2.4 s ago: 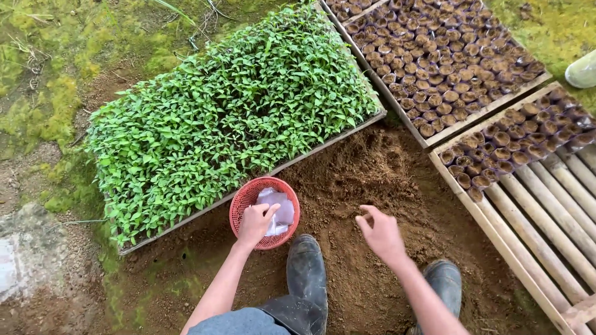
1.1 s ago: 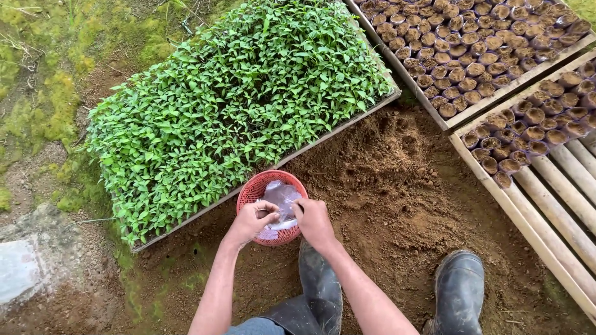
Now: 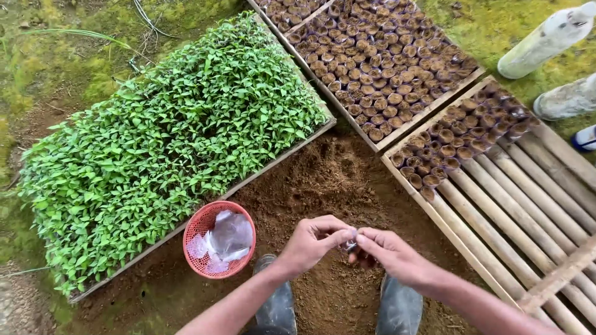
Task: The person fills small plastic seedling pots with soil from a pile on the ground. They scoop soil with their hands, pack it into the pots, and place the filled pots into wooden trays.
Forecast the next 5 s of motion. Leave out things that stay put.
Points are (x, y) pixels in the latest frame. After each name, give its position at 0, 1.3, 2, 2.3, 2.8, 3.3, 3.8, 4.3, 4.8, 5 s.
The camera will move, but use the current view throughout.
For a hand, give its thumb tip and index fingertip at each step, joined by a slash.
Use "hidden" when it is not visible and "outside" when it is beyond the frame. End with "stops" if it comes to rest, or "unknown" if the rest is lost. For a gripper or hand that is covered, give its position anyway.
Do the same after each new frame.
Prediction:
small translucent purple plastic seedling bag: (348, 242) (339, 225) (343, 224) (337, 229) (340, 228) (345, 224) (344, 227) (346, 233) (341, 231) (342, 230)
left hand: (351, 237)/(356, 231) (337, 218)/(337, 217) (341, 225)/(342, 217) (339, 222)/(339, 227) (340, 221)/(341, 224) (326, 210)/(330, 204) (340, 227)/(333, 204) (340, 228)/(326, 203) (339, 232)/(326, 200) (339, 232)/(324, 198)
right hand: (358, 238)/(343, 246) (339, 234)/(345, 217) (345, 230)/(344, 227) (343, 234)/(342, 234) (340, 236)/(340, 230) (349, 230)/(347, 226) (341, 236)/(341, 228) (336, 243)/(339, 226) (348, 232)/(345, 230) (346, 230)/(343, 230)

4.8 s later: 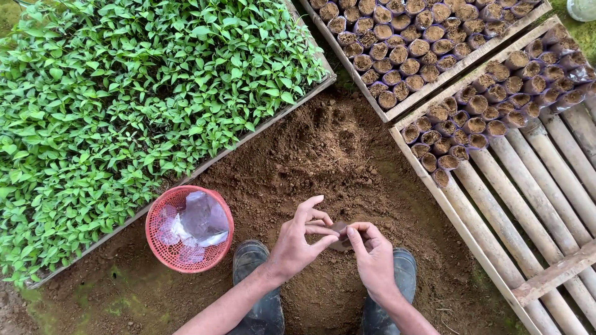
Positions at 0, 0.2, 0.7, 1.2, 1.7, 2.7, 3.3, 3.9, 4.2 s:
small translucent purple plastic seedling bag: (340, 234) (341, 234) (331, 239) (293, 223) (308, 202) (311, 201) (303, 201) (295, 198) (300, 193)
left hand: (337, 239)/(322, 198) (337, 240)/(321, 194) (331, 245)/(334, 202) (310, 255)/(318, 219) (320, 240)/(314, 214) (326, 241)/(319, 215) (321, 241)/(305, 219) (316, 239)/(303, 215) (321, 238)/(307, 208)
right hand: (348, 233)/(344, 229) (346, 232)/(342, 230) (331, 237)/(327, 236) (338, 200)/(307, 187) (333, 187)/(325, 180) (344, 165)/(349, 152) (319, 196)/(309, 190) (329, 192)/(319, 190) (319, 204)/(309, 189)

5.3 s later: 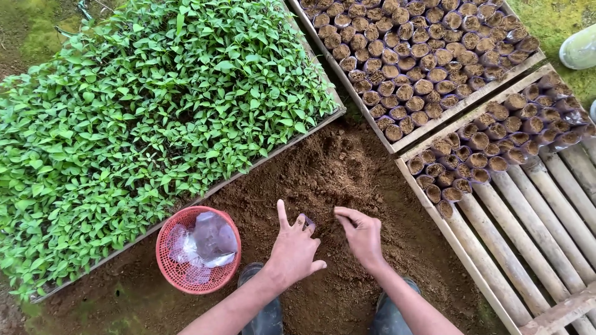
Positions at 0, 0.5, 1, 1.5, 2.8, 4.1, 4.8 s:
left hand: (326, 269)/(308, 250) (326, 270)/(311, 244) (331, 267)/(316, 247) (328, 265)/(314, 243) (327, 271)/(315, 249) (321, 258)/(313, 239) (326, 269)/(312, 247)
right hand: (336, 220)/(332, 211) (338, 222)/(321, 215) (338, 231)/(334, 211) (332, 229)/(326, 214) (346, 228)/(342, 219) (339, 232)/(332, 231) (349, 229)/(330, 217)

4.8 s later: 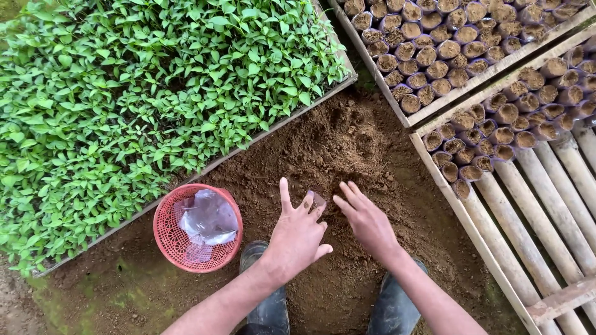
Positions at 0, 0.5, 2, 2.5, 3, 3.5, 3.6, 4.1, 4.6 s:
small translucent purple plastic seedling bag: (315, 202) (318, 202) (315, 202) (296, 197) (302, 205) (320, 198) (317, 199) (313, 200) (300, 196)
left hand: (331, 252)/(316, 228) (327, 240)/(320, 222) (322, 251)/(302, 234) (312, 238)/(300, 219) (312, 246)/(303, 229) (330, 243)/(311, 231) (327, 245)/(309, 232) (323, 243)/(309, 228) (316, 250)/(306, 224)
right hand: (356, 209)/(336, 196) (333, 212)/(318, 195) (353, 218)/(338, 199) (342, 214)/(336, 197) (342, 206)/(331, 202) (346, 203)/(341, 193) (346, 207)/(345, 190) (342, 206)/(333, 198) (335, 219)/(324, 203)

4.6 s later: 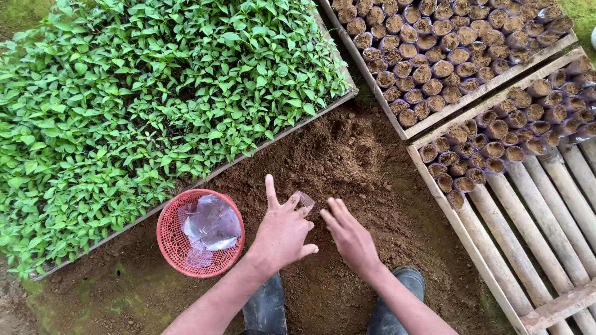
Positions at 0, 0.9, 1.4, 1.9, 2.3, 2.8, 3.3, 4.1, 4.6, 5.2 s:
small translucent purple plastic seedling bag: (303, 202) (329, 209) (345, 221) (354, 228) (344, 230) (318, 223) (284, 202) (310, 212) (313, 206) (317, 204)
left hand: (317, 254)/(308, 230) (318, 255)/(316, 240) (341, 263)/(336, 245) (334, 194)/(341, 191) (336, 205)/(359, 215) (308, 202)/(333, 212) (278, 187)/(297, 185) (302, 196)/(323, 197) (306, 192)/(323, 189) (312, 194)/(327, 186)
right hand: (335, 227)/(324, 210) (348, 219)/(329, 207) (347, 218)/(335, 204) (339, 223)/(340, 208) (340, 230)/(334, 216) (332, 253)/(337, 205) (325, 224)/(320, 198) (334, 227)/(337, 211) (335, 209)/(335, 198) (318, 212)/(328, 192)

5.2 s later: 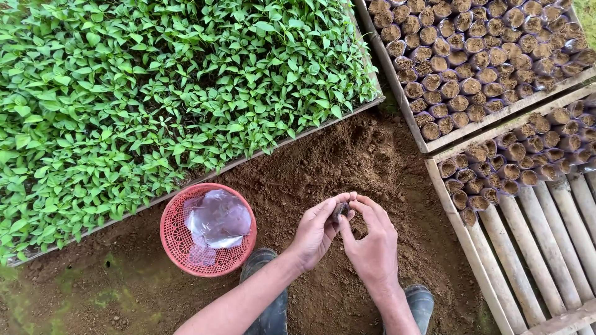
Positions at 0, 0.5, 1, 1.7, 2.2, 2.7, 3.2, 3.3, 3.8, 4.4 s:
small translucent purple plastic seedling bag: (340, 212) (338, 219) (329, 208) (334, 212) (338, 215) (316, 202) (330, 214) (332, 215) (333, 217) (318, 206)
left hand: (336, 202)/(351, 194) (332, 199)/(349, 202) (318, 189)/(339, 192) (330, 196)/(345, 198) (334, 200)/(348, 200) (312, 190)/(328, 187) (325, 199)/(340, 198) (327, 201)/(341, 198) (329, 203)/(345, 198) (316, 193)/(330, 187)
right hand: (340, 221)/(352, 201) (352, 218)/(355, 205) (344, 217)/(347, 206) (373, 233)/(374, 215) (365, 232)/(372, 214) (339, 217)/(341, 207) (344, 228)/(349, 207) (343, 228)/(348, 207) (352, 239)/(341, 220) (369, 233)/(386, 216)

